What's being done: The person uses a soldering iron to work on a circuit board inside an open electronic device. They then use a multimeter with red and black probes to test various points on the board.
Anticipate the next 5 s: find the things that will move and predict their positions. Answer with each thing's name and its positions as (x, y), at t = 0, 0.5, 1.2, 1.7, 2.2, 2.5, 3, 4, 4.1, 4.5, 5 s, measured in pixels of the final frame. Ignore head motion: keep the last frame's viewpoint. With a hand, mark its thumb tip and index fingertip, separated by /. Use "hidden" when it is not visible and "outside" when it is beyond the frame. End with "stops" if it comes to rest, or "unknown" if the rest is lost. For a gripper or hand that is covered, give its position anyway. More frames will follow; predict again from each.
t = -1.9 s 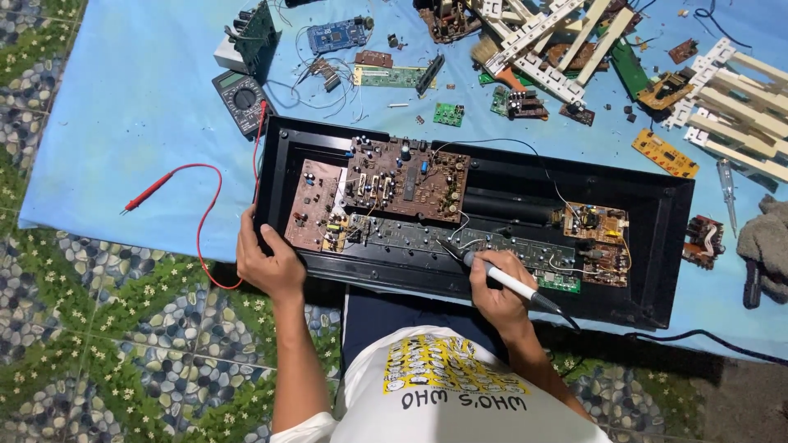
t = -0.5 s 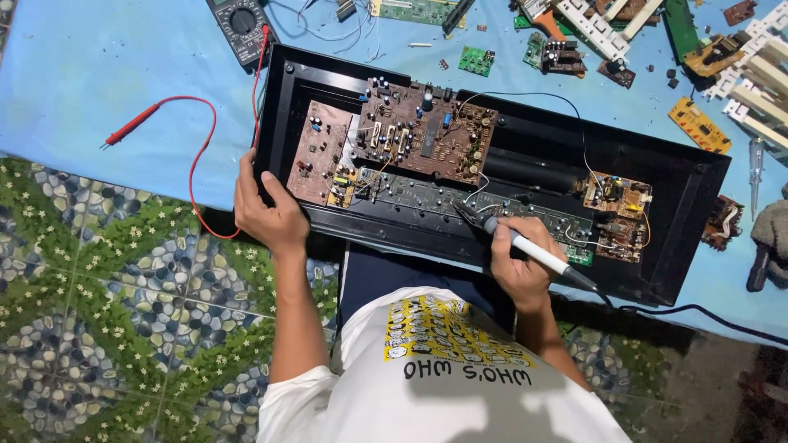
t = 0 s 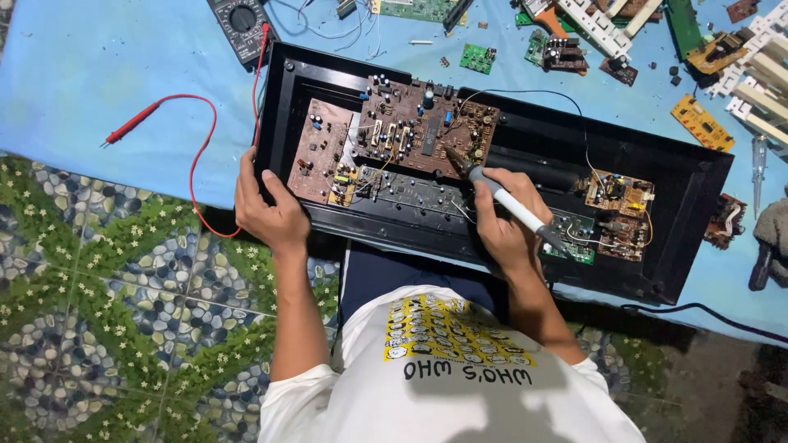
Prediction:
white and grey soldering iron: (506, 199) (505, 197) (503, 193) (505, 185) (503, 177) stops
right hand: (477, 177)/(482, 170) (475, 174)/(484, 165) (472, 168)/(481, 162) (473, 158)/(480, 154) (468, 158)/(484, 153) stops

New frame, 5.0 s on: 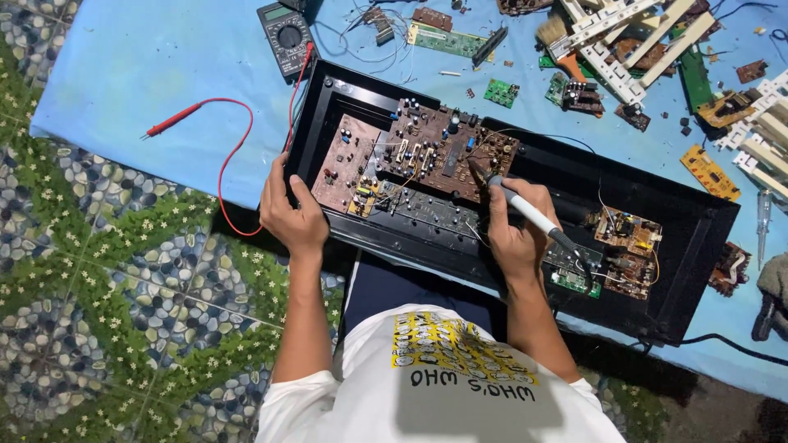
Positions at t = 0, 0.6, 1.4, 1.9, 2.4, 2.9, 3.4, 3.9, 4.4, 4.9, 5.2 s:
white and grey soldering iron: (522, 206) (523, 202) (523, 202) (524, 201) (514, 204) (433, 189) (424, 182) (406, 181) (398, 186) stops
right hand: (492, 182)/(503, 180) (492, 181)/(503, 179) (493, 180)/(503, 176) (493, 180)/(504, 176) (489, 188)/(490, 178) (406, 181)/(416, 171) (404, 174)/(407, 162) (384, 174)/(388, 163) (380, 179)/(383, 167) stops

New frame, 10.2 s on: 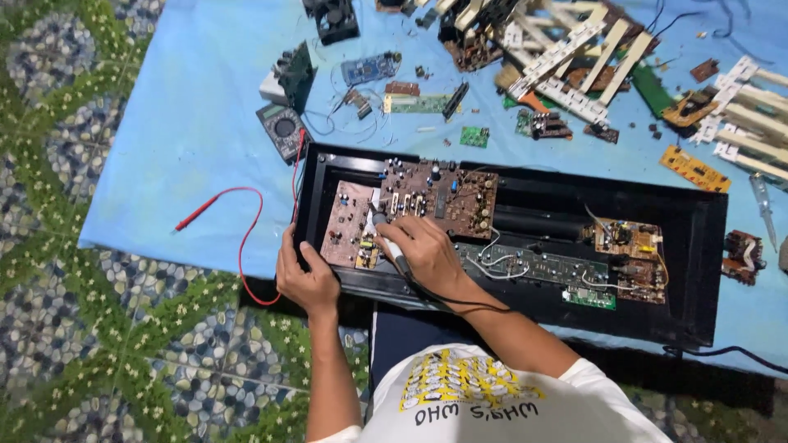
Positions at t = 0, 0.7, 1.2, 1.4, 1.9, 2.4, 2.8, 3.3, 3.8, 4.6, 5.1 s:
white and grey soldering iron: (389, 244) (391, 241) (394, 240) (397, 244) (402, 244) (414, 248) (418, 251) (416, 249) (394, 235) (365, 219) (367, 210)
right hand: (383, 233)/(375, 229) (383, 230)/(377, 225) (382, 234)/(378, 227) (380, 241)/(378, 234) (383, 240)/(383, 233) (397, 244)/(396, 239) (400, 246)/(402, 241) (396, 244)/(397, 239) (374, 234)/(379, 231) (350, 226)/(358, 222) (351, 219)/(363, 218)

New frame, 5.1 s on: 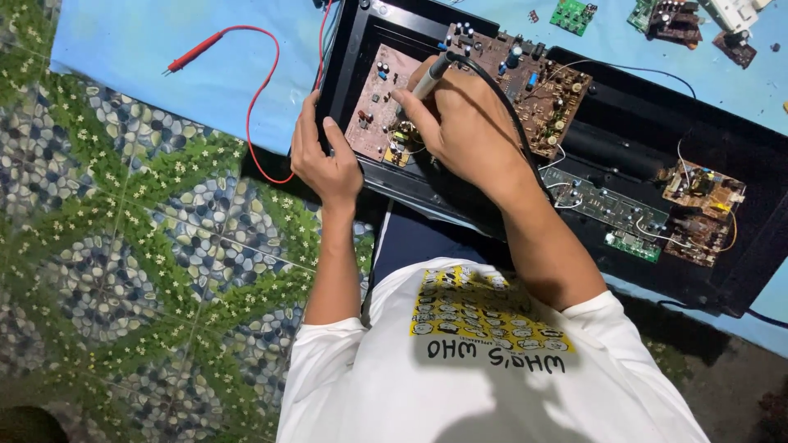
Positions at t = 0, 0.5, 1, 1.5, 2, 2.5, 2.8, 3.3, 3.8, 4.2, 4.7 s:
white and grey soldering iron: (425, 84) (429, 87) (431, 87) (414, 135) (377, 172) (424, 128) (431, 122) (433, 124) (407, 110) (405, 111) (435, 120)
right hand: (401, 93)/(416, 95) (408, 92)/(422, 96) (410, 94)/(422, 95) (398, 135)/(401, 130) (385, 147)/(377, 144) (405, 127)/(413, 126) (413, 123)/(421, 118) (415, 124)/(423, 122) (386, 116)/(410, 119) (384, 116)/(404, 119) (415, 119)/(426, 116)

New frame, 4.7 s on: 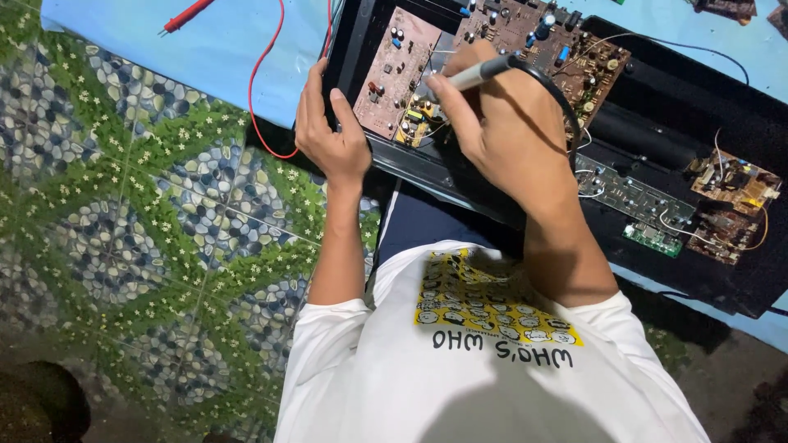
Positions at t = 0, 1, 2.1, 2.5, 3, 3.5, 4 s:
white and grey soldering iron: (459, 81) (473, 104) (476, 108) (475, 109) (443, 143) (440, 157) (456, 151)
right hand: (436, 79)/(450, 75) (453, 102)/(460, 98) (456, 104)/(462, 99) (456, 104)/(462, 102) (424, 129)/(439, 121) (425, 141)/(433, 135) (439, 138)/(447, 126)

